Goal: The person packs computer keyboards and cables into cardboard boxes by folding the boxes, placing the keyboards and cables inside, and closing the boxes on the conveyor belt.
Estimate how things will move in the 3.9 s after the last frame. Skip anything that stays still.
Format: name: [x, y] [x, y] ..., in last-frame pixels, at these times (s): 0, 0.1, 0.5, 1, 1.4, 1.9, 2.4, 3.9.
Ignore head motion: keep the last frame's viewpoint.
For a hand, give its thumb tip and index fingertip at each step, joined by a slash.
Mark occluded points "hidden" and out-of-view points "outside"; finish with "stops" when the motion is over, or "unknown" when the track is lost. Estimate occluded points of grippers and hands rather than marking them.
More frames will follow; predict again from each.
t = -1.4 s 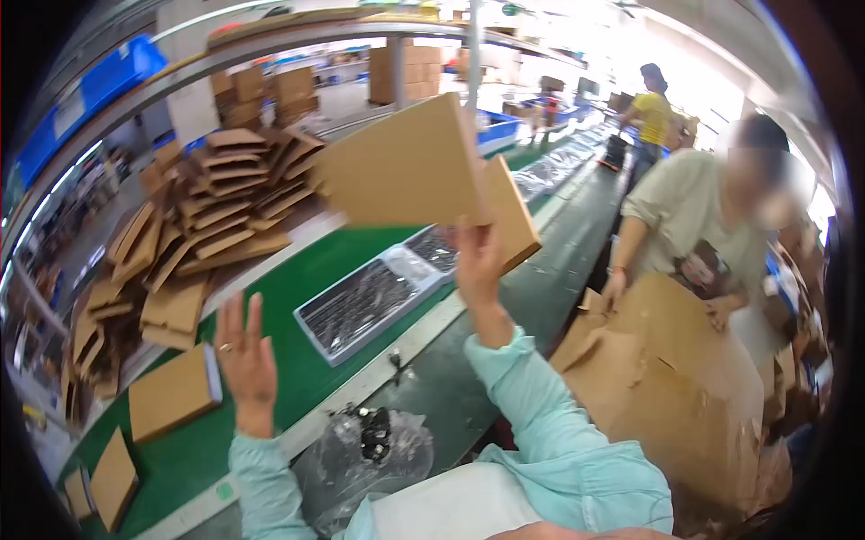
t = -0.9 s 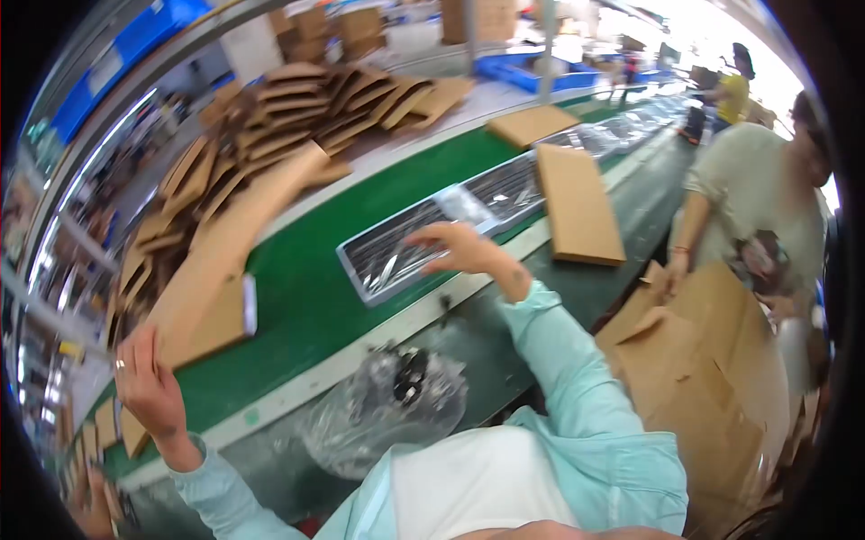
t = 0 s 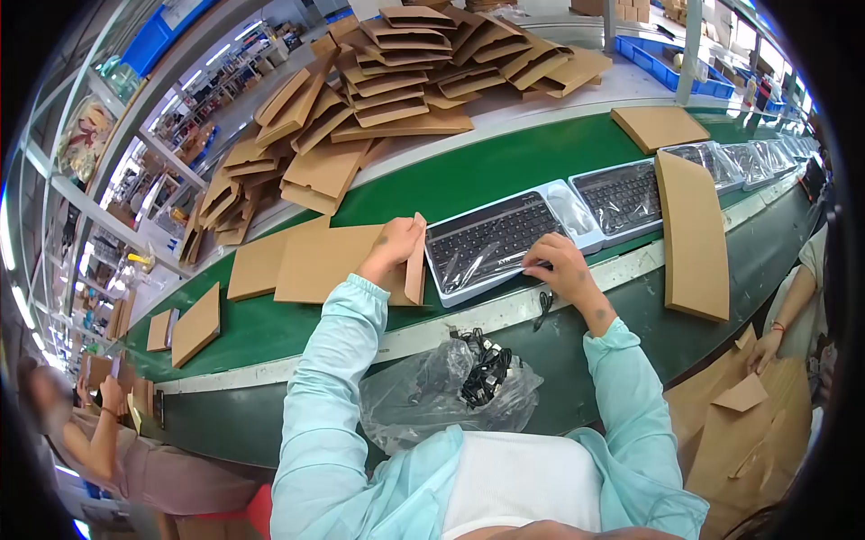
flat brown cardboard keyboard box: [347, 265] [347, 264] [358, 256] [346, 270] [379, 276] [448, 248] [444, 233] [433, 262]
black keyboard in plastic-wrapped tray: [508, 240] [508, 242] [505, 242] [493, 246] [497, 239] [574, 211] [570, 205] [531, 256]
left hand: [422, 219]/[416, 233] [425, 220]/[422, 234] [434, 213]/[431, 225] [420, 267]/[418, 283] [465, 250]/[462, 268] [558, 218]/[556, 234] [546, 208]/[544, 221] [526, 255]/[518, 271]
right hand: [529, 272]/[530, 263] [525, 275]/[527, 266] [516, 275]/[520, 267] [505, 280]/[509, 272] [508, 275]/[507, 267] [615, 215]/[609, 213] [630, 225]/[643, 220] [552, 251]/[575, 224]

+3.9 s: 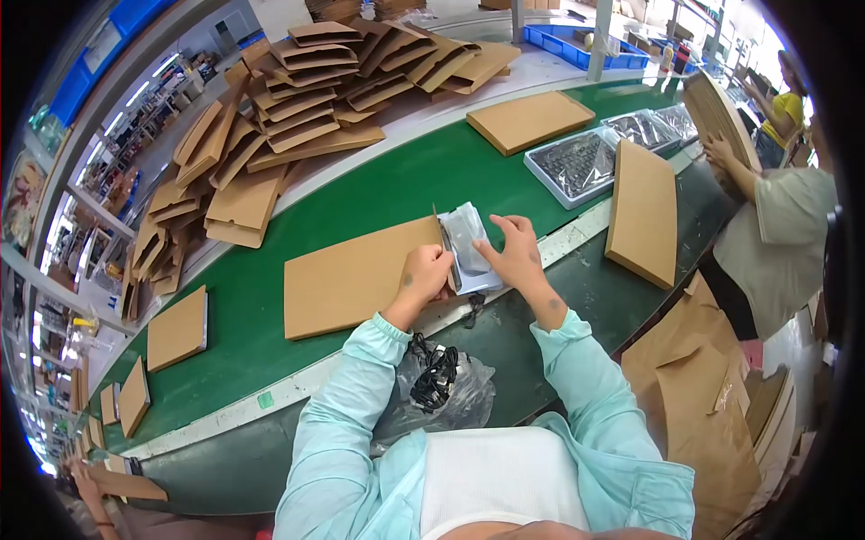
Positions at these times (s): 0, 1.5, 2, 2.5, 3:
flat brown cardboard keyboard box: [364, 277] [358, 259] [368, 245] [359, 257] [359, 257]
black keyboard in plastic-wrapped tray: [457, 252] [441, 246] [438, 245] [456, 239] [456, 239]
left hand: [452, 252]/[446, 270] [428, 246]/[427, 258] [420, 239]/[417, 252] [423, 309]/[416, 312] [450, 527]/[472, 503]
right hand: [477, 244]/[496, 214] [459, 268]/[449, 263] [463, 252]/[471, 224] [513, 235]/[512, 222] [507, 448]/[496, 435]

